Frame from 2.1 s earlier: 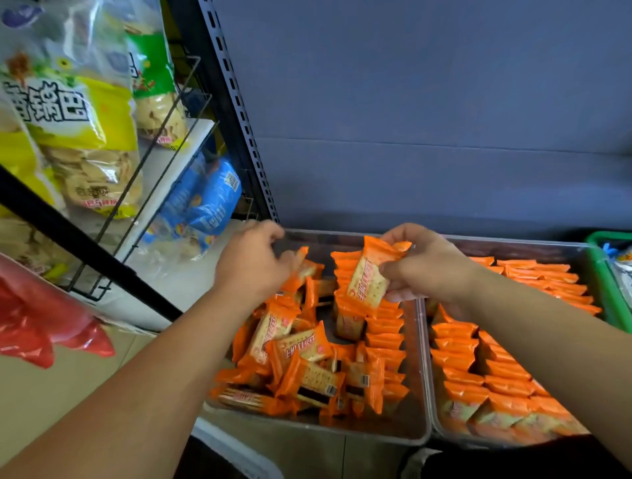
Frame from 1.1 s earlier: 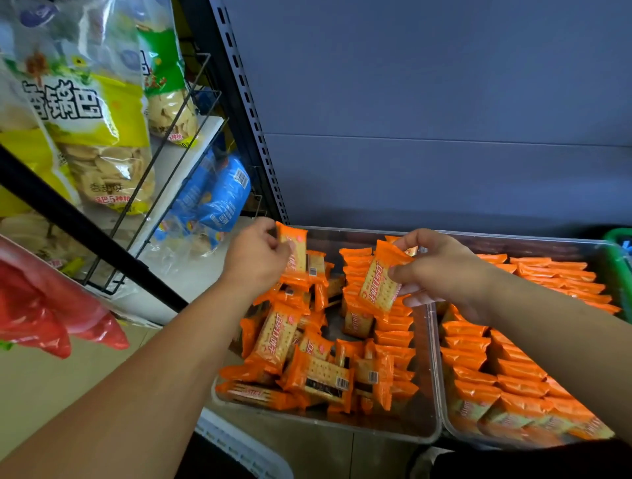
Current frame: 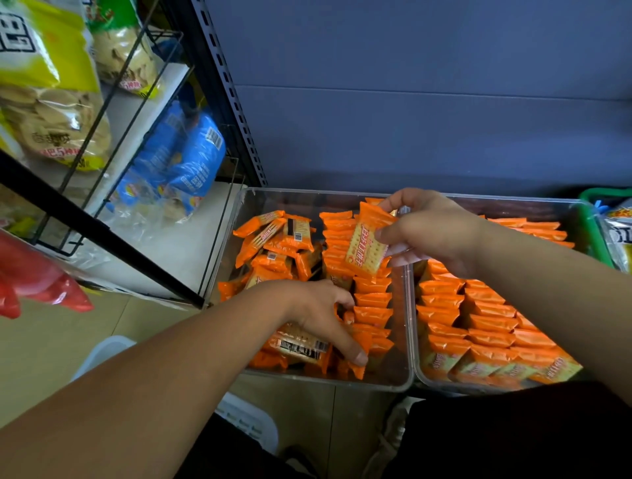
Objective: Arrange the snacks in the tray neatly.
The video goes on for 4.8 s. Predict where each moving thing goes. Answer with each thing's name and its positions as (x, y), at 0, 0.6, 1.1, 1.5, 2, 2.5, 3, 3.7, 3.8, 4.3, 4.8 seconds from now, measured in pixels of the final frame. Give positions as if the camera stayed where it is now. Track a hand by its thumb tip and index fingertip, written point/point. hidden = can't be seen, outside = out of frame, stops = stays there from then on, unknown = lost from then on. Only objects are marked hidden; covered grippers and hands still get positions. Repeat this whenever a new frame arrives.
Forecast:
orange cracker packet: (367, 245) (363, 244) (365, 235) (351, 253) (358, 273) (348, 263) (338, 283) (336, 287) (336, 287) hidden hidden
orange cracker packet: (299, 345) (286, 343) (297, 221) (296, 209) (281, 211) stops
orange cracker packet: hidden hidden hidden hidden hidden hidden (308, 279) (345, 251) (375, 248) (365, 250) (366, 254)
orange cracker packet: (357, 354) (341, 340) (343, 341) (343, 341) (343, 341) (343, 341) (343, 341) (343, 341) (343, 341) (341, 330) (338, 342)
left hand: (364, 361)/(355, 302) (345, 339)/(342, 322) (282, 213)/(280, 205) (308, 235)/(307, 226) (357, 296)/(343, 297) (321, 303)/(319, 303) (304, 274)/(300, 274) (325, 244)/(325, 250) (345, 292)/(335, 292) (346, 355)/(358, 296) (332, 360)/(355, 311)
right hand: (374, 237)/(373, 214) (371, 235)/(369, 211) (372, 228)/(373, 206) (360, 250)/(362, 225) (338, 259)/(349, 238) (346, 257)/(348, 234) (343, 275)/(337, 255) (353, 260)/(356, 253) (367, 254)/(375, 249) (363, 260)/(372, 255) (364, 263)/(374, 257)

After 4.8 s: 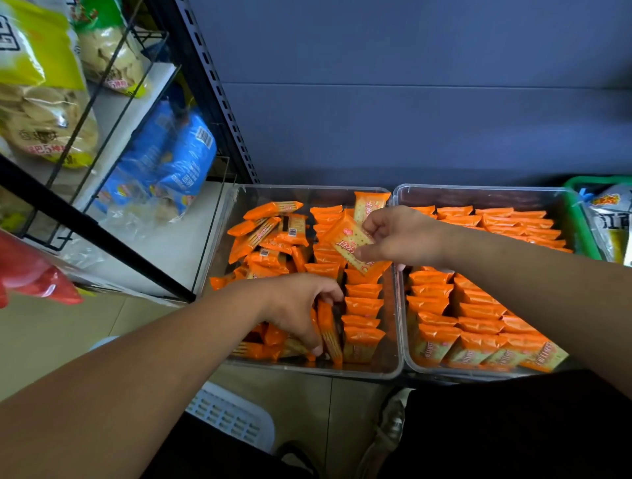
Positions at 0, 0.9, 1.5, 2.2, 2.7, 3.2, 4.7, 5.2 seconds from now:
orange cracker packet: (354, 245) (327, 256) (322, 285) (323, 295) stops
orange cracker packet: (329, 333) (287, 277) (265, 278) (296, 271) (328, 238) (342, 246) (316, 239) (309, 273)
orange cracker packet: (294, 347) (294, 347) (294, 347) (294, 347) (294, 347) (294, 347) (241, 201) (254, 201)
left hand: (323, 351)/(347, 303) (293, 261)/(272, 268) (276, 246)/(261, 261) (296, 240)/(294, 247) (269, 237)/(260, 221) (313, 316)/(311, 305) (247, 201)/(239, 212) (252, 206)/(243, 201)
right hand: (353, 254)/(362, 248) (331, 259)/(327, 224) (327, 284)/(326, 267) (309, 264)/(304, 250) (330, 241)/(337, 234) (347, 245)/(343, 224) (327, 240)/(337, 224) (315, 270)/(314, 268)

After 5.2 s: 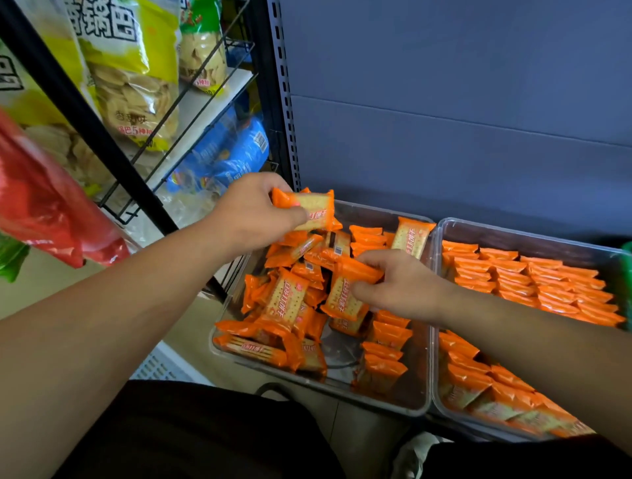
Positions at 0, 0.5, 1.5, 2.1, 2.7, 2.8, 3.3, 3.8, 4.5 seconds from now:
orange cracker packet: (348, 289) (346, 316) hidden hidden hidden hidden hidden hidden hidden
orange cracker packet: (307, 209) (315, 253) (340, 327) (345, 335) stops
orange cracker packet: (286, 298) (286, 298) (286, 298) (286, 298) (286, 298) (295, 304) (300, 315) (294, 319) (296, 308)
orange cracker packet: (251, 349) (251, 349) (251, 349) (251, 349) (251, 349) (251, 349) (251, 349) (248, 352) (248, 307)
left hand: (304, 213)/(295, 208) (299, 257)/(304, 242) (321, 310)/(325, 286) (357, 338)/(346, 296) (302, 296)/(293, 274) (293, 311)/(280, 278) (291, 312)/(292, 291) (280, 356)/(271, 339) (257, 309)/(256, 300)
right hand: (353, 287)/(352, 286) (352, 321)/(362, 297) (346, 327)/(351, 307) (373, 282)/(378, 279) (362, 298)/(364, 289) (357, 300)/(358, 291) (340, 301)/(340, 279) (296, 314)/(311, 273) (306, 294)/(294, 258)

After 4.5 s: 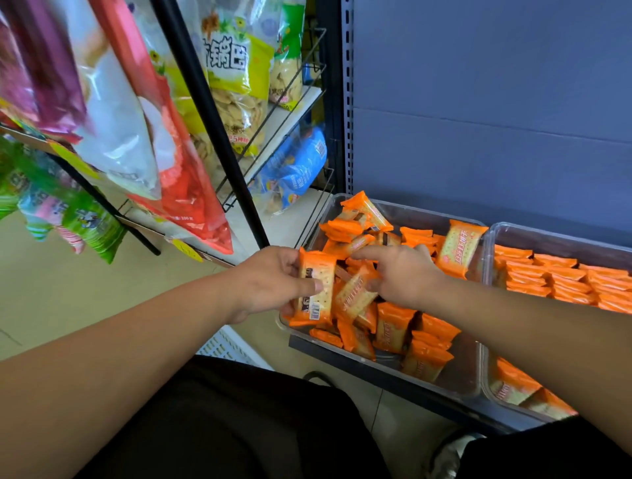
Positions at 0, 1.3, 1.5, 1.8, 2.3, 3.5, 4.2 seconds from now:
orange cracker packet: (366, 211) (366, 211) (366, 211) (366, 211) (366, 211) (366, 211) (379, 221)
orange cracker packet: (355, 292) (407, 332) (407, 332) (407, 332) (407, 332) (407, 332) hidden
orange cracker packet: (314, 288) (361, 288) (377, 303) (392, 319) (394, 349) (387, 348) (387, 348)
orange cracker packet: hidden hidden hidden hidden hidden (411, 263) (442, 274)
left hand: (322, 290)/(320, 284) (357, 303)/(346, 276) (374, 321)/(361, 299) (355, 335)/(370, 324) (343, 333)/(365, 336) (415, 295)/(391, 271) (385, 238)/(375, 205)
right hand: (362, 284)/(351, 252) (387, 298)/(387, 270) (388, 286)/(388, 273) (391, 312)/(397, 298) (390, 348)/(398, 329) (432, 260)/(423, 256) (426, 222)/(426, 232)

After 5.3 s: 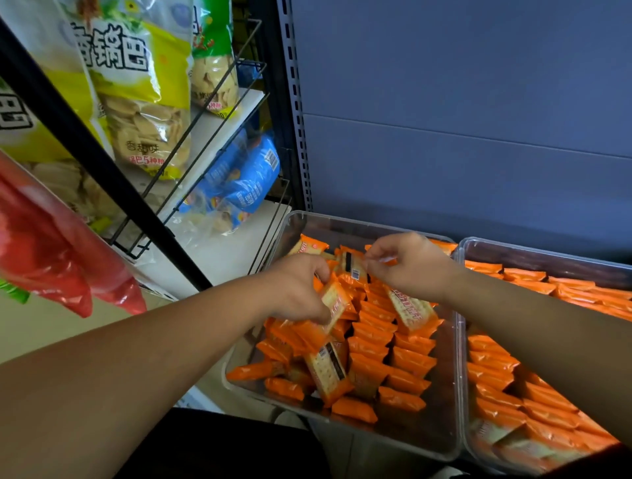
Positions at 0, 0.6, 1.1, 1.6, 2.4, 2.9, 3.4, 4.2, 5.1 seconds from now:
orange cracker packet: (335, 303) (398, 355) stops
orange cracker packet: (352, 267) (352, 267) (352, 267) (356, 277) (353, 299) (377, 317) (377, 317) (377, 317) hidden
orange cracker packet: hidden hidden hidden hidden (373, 278) (379, 266) (386, 267) (405, 252) (408, 252)
orange cracker packet: hidden hidden hidden hidden hidden (333, 261) (335, 260) (331, 221) (369, 356)
left hand: (332, 318)/(329, 276) (352, 243)/(341, 236) (350, 253)/(333, 250) (359, 267)/(334, 258) (349, 310)/(351, 270) (340, 240)/(335, 242) (349, 266)/(327, 237) (342, 228)/(327, 186) (371, 269)/(363, 256)
right hand: (362, 259)/(363, 264) (384, 248)/(379, 252) (372, 256)/(370, 242) (377, 247)/(375, 225) (383, 240)/(372, 237) (377, 269)/(381, 262) (379, 268)/(375, 253) (398, 226)/(404, 219) (411, 231)/(415, 224)

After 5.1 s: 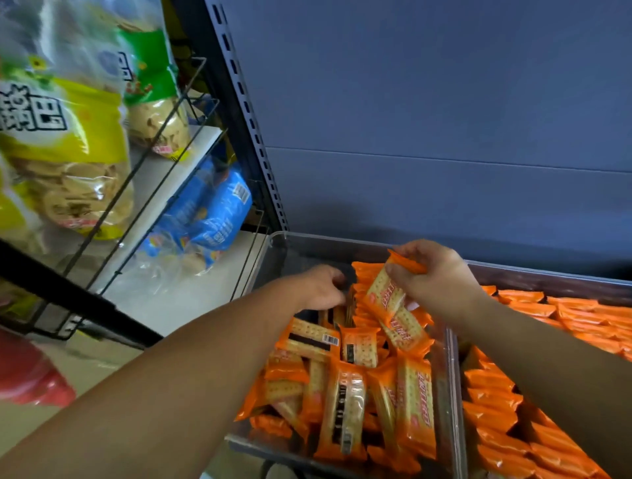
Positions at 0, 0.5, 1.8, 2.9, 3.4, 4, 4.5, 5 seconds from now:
orange cracker packet: (387, 289) (386, 291) (383, 268) (364, 266) (388, 273) (395, 259) (392, 262) (388, 253)
orange cracker packet: (344, 308) (331, 306) (338, 303) (320, 265) (320, 267) (341, 272) (355, 276) (366, 279)
left hand: (354, 302)/(347, 286) (339, 310)/(342, 278) (322, 325)/(319, 281) (331, 277)/(316, 265) (329, 291)/(315, 268) (346, 308)/(328, 245) (348, 291)/(338, 265) (348, 271)/(340, 270)
right hand: (390, 263)/(393, 254) (388, 266)/(390, 250) (390, 276)/(386, 268) (370, 258)/(367, 248) (382, 249)/(384, 235) (383, 254)/(389, 242) (390, 242)/(374, 248) (366, 260)/(373, 244)

